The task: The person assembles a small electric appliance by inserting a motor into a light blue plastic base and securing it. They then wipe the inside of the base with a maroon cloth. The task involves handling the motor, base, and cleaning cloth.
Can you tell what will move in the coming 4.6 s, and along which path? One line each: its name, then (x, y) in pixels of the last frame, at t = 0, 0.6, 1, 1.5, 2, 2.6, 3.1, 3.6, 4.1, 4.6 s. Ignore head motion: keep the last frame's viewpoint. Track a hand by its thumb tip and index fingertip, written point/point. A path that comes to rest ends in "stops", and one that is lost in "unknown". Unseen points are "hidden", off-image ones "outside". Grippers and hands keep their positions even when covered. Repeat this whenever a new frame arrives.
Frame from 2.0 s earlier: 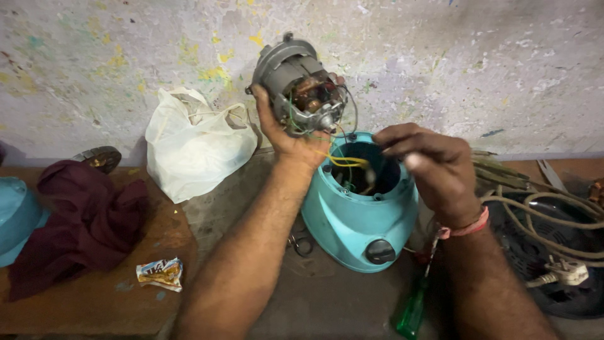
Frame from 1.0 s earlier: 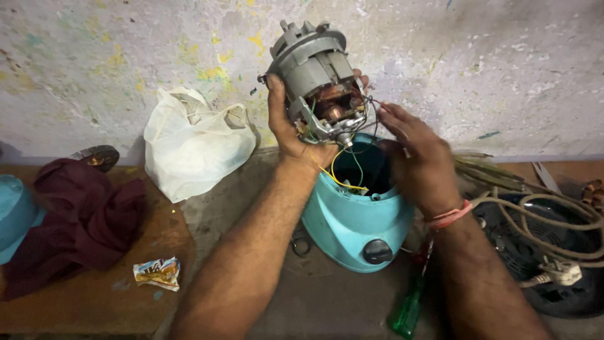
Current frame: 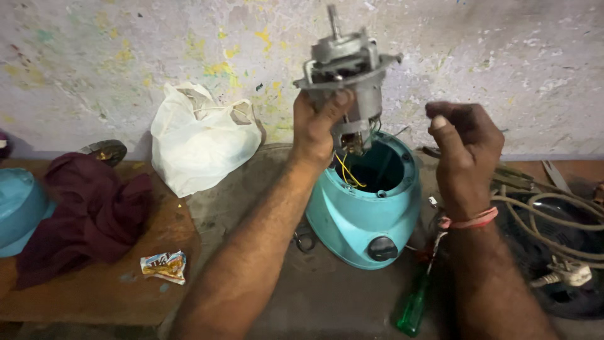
grey metal electric motor: (347, 87) (360, 102) (369, 109) (380, 118) (384, 129) (384, 134) (378, 135) (373, 140) (371, 148) (370, 147)
left hand: (345, 95)/(348, 81) (359, 111)/(352, 86) (371, 125)/(363, 93) (385, 146)/(370, 91) (385, 155)/(385, 112) (370, 159)/(374, 119) (363, 163)/(366, 122) (352, 170)/(361, 121) (347, 182)/(363, 130) (341, 171)/(360, 115)
right hand: (438, 120)/(436, 110) (398, 160)/(399, 153) (381, 185)/(379, 177) (399, 148)/(408, 102) (402, 150)/(412, 112) (399, 157)/(416, 115) (390, 162)/(410, 115) (384, 176)/(404, 128) (389, 187)/(402, 137) (382, 181)/(401, 144)

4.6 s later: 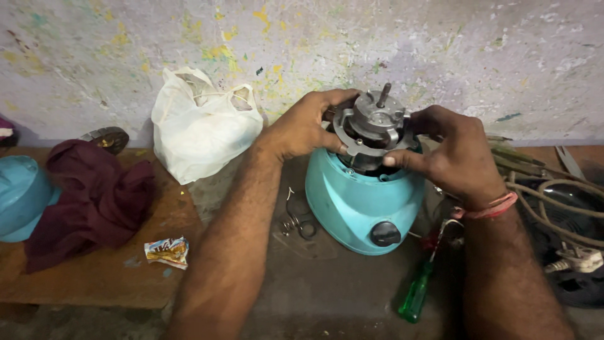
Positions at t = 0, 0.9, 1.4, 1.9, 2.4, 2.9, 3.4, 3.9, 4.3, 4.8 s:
left hand: (345, 154)/(364, 95) (337, 151)/(363, 96) (326, 127)/(358, 98) (350, 110)/(365, 98) (354, 117)/(370, 103) (355, 118)/(368, 103) (348, 112)/(361, 92) (349, 112)/(363, 104) (401, 154)/(379, 95) (395, 148)/(379, 104)
right hand: (387, 164)/(407, 125) (371, 149)/(407, 116) (362, 148)/(400, 123) (358, 148)/(404, 137) (357, 155)/(407, 143) (353, 160)/(405, 152) (396, 122)/(412, 128) (430, 120)/(414, 120) (428, 126)/(414, 120) (419, 128)/(409, 123)

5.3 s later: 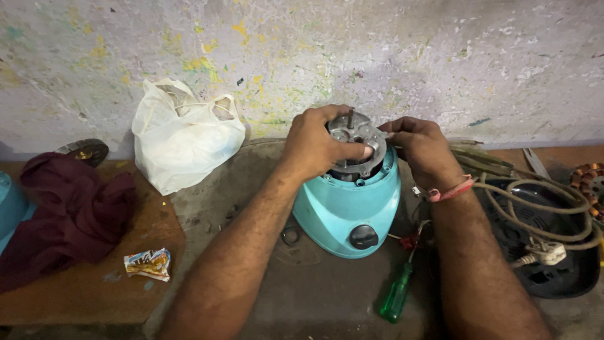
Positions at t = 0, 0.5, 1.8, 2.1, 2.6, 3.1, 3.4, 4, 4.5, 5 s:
grey metal electric motor: (355, 144) (354, 145) (355, 147) (354, 149) (355, 150) (354, 148) (355, 149) (354, 148) (353, 150) (357, 158)
left hand: (367, 154)/(348, 112) (365, 157)/(348, 113) (365, 159)/(351, 116) (358, 158)/(352, 117) (312, 152)/(325, 124) (310, 151)/(320, 126) (310, 151)/(319, 127) (310, 149)/(318, 127) (307, 136)/(318, 129) (307, 133)/(315, 145)
right hand: (389, 137)/(380, 132) (388, 138)/(379, 133) (389, 137)/(381, 134) (387, 137)/(385, 135) (387, 134)/(375, 130) (385, 135)/(374, 130) (386, 138)/(375, 132) (384, 138)/(374, 132) (391, 121)/(374, 130) (384, 124)/(364, 132)

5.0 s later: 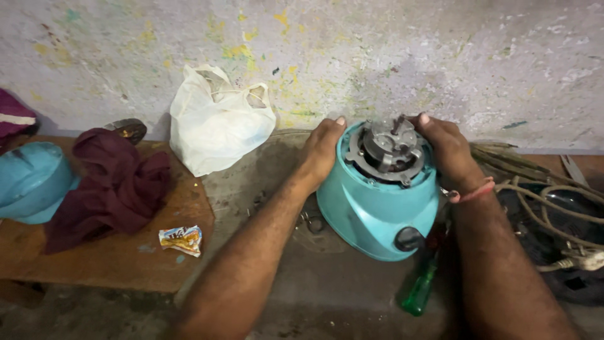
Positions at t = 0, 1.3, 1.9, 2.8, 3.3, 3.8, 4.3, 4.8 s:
left hand: (340, 122)/(346, 135) (354, 133)/(359, 128) (345, 155)/(362, 131) (344, 157)/(354, 118) (352, 148)/(360, 124) (357, 146)/(359, 123) (352, 144)/(360, 122) (348, 142)/(365, 125)
right hand: (422, 116)/(399, 124) (367, 156)/(390, 118) (373, 150)/(391, 122) (378, 146)/(388, 117) (422, 135)/(407, 130) (420, 139)/(405, 131) (422, 136)/(406, 126) (418, 136)/(405, 131)

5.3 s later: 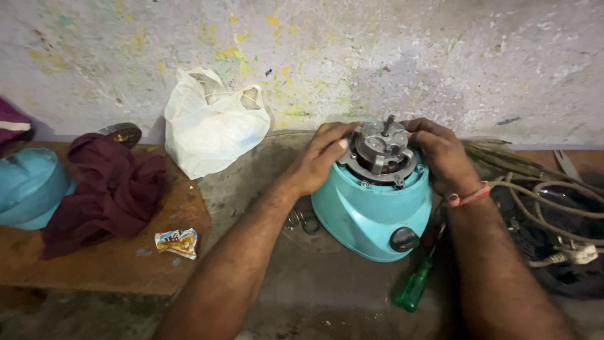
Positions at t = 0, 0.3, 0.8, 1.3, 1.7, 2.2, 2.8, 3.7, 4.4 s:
left hand: (345, 144)/(357, 123) (340, 159)/(355, 126) (341, 159)/(353, 115) (341, 153)/(353, 127) (345, 158)/(355, 130) (345, 156)/(350, 128) (345, 157)/(349, 132) (290, 191)/(285, 175) (275, 167)/(264, 161)
right hand: (411, 136)/(399, 131) (417, 137)/(401, 129) (415, 142)/(399, 129) (416, 139)/(396, 128) (412, 144)/(393, 130) (394, 121)/(392, 128) (392, 120)/(397, 131) (401, 124)/(395, 130) (400, 124)/(394, 130)

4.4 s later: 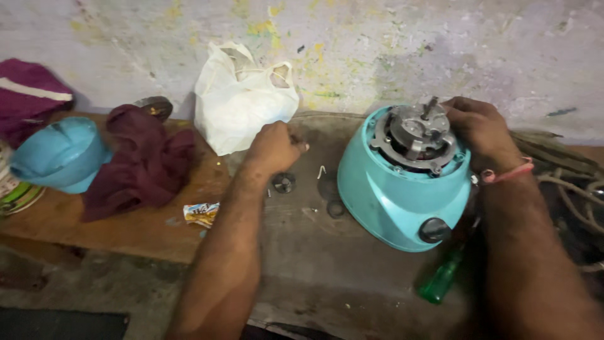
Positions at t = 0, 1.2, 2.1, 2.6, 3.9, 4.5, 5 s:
small black ring: (335, 209) hidden hidden (305, 125) (311, 188) (311, 188) hidden
left hand: (305, 149)/(294, 142) (333, 205)/(327, 195) (306, 178)/(298, 159) (304, 142)/(304, 140) (320, 154)/(319, 153) (323, 168)/(319, 152) (374, 215)/(373, 144)
right hand: (443, 108)/(436, 115) (444, 109)/(436, 116) (445, 108)/(436, 113) (444, 108)/(435, 115) (449, 108)/(442, 116) (448, 105)/(444, 114) (428, 146)/(420, 104)

